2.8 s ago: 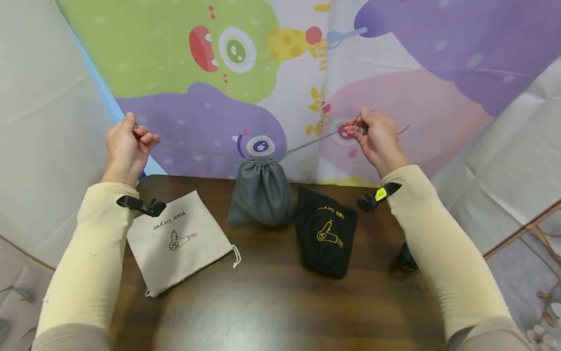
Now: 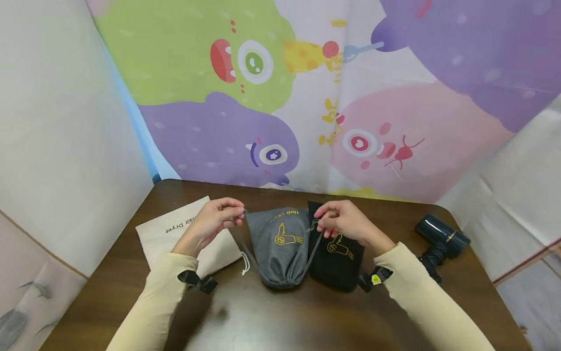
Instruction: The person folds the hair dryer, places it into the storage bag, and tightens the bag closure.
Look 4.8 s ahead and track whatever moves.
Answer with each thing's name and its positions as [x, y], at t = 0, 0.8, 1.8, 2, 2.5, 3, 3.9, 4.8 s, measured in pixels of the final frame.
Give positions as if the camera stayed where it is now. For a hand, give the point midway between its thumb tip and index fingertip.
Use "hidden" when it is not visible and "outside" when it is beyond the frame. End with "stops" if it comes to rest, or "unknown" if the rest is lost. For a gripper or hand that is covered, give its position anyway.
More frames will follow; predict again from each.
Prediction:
gray drawstring bag: [280, 246] [270, 251] [285, 250] stops
dark teal folding hair dryer: [440, 243] [440, 243] [440, 243] [440, 243] [440, 243] [440, 243] [442, 242] [406, 239]
left hand: [245, 207] [275, 211] [255, 208] [247, 209] [239, 214] [229, 238] [300, 216] [342, 221]
right hand: [314, 218] [287, 222] [309, 210] [320, 209] [367, 211] [414, 229] [421, 248] [391, 248]

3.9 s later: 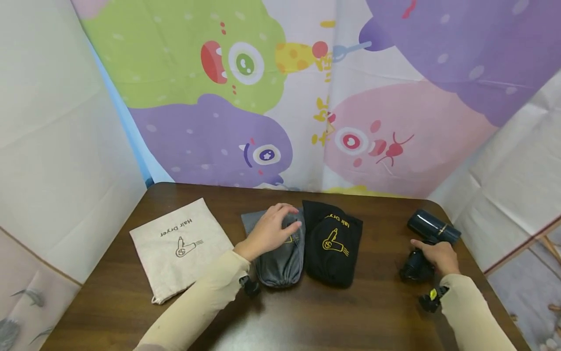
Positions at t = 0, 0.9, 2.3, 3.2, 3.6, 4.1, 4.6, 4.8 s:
dark teal folding hair dryer: [432, 235] [397, 234] [341, 225] [307, 206] [295, 204] [288, 214] [289, 219] [288, 218]
left hand: [295, 215] [336, 219] [321, 210] [287, 197] [273, 196] [268, 208] [272, 211] [272, 212]
right hand: [414, 243] [385, 243] [340, 239] [339, 217] [332, 232] [325, 238] [322, 241] [320, 241]

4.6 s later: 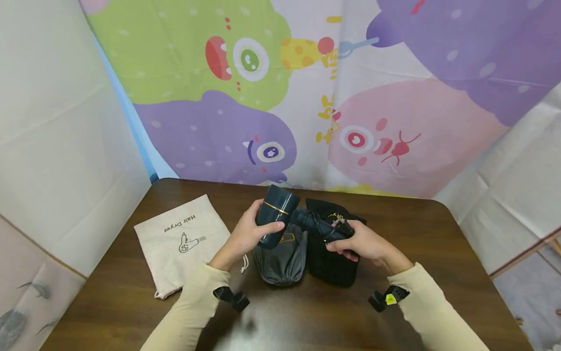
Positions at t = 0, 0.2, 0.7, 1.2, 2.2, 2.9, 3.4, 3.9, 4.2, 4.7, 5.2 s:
dark teal folding hair dryer: [292, 217] [292, 217] [288, 212] [284, 211] [280, 202] [282, 198] [287, 202] [283, 218] [281, 232] [284, 237] [293, 233]
left hand: [275, 209] [275, 210] [274, 206] [273, 204] [270, 196] [267, 190] [269, 193] [262, 211] [257, 226] [228, 235] [216, 250]
right hand: [325, 240] [323, 240] [316, 232] [299, 227] [295, 212] [300, 213] [304, 217] [303, 230] [300, 240] [306, 244] [315, 241]

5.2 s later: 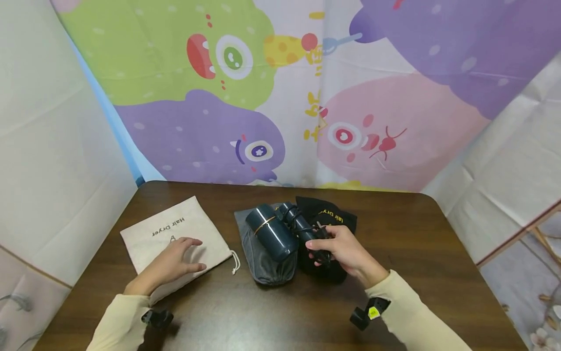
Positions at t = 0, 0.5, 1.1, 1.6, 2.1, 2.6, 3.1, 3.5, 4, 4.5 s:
dark teal folding hair dryer: [283, 232] [289, 227] [292, 225] [296, 224] [267, 237] [240, 260] [239, 264] [234, 272] [229, 279] [236, 271]
beige drawstring bag: [173, 241] [173, 241] [173, 241] [176, 244] [185, 249] [187, 246] [189, 246] [195, 244] [197, 249] [193, 252]
left hand: [206, 252] [200, 266] [197, 271] [192, 258] [196, 233] [205, 226] [215, 230] [229, 237] [229, 240] [233, 242]
right hand: [305, 239] [310, 236] [312, 232] [315, 231] [289, 242] [262, 263] [254, 267] [243, 270] [230, 271] [226, 263]

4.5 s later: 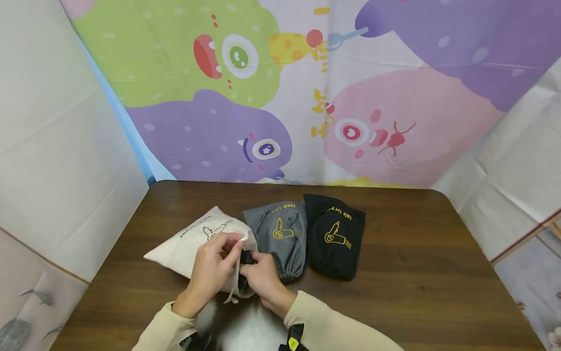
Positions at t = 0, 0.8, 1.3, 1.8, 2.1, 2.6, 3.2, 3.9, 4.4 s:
dark teal folding hair dryer: [245, 268] [233, 256] [224, 277] [233, 271] [231, 278] [239, 290] stops
beige drawstring bag: [202, 249] [228, 247] [227, 261] [229, 254] [221, 257] [220, 262] stops
left hand: [242, 239] [214, 231] [215, 229] [219, 233] [222, 238] [224, 271] [204, 316] [198, 326] unknown
right hand: [235, 260] [244, 261] [263, 260] [248, 266] [253, 266] [274, 254] [282, 264] [291, 268] [296, 250]

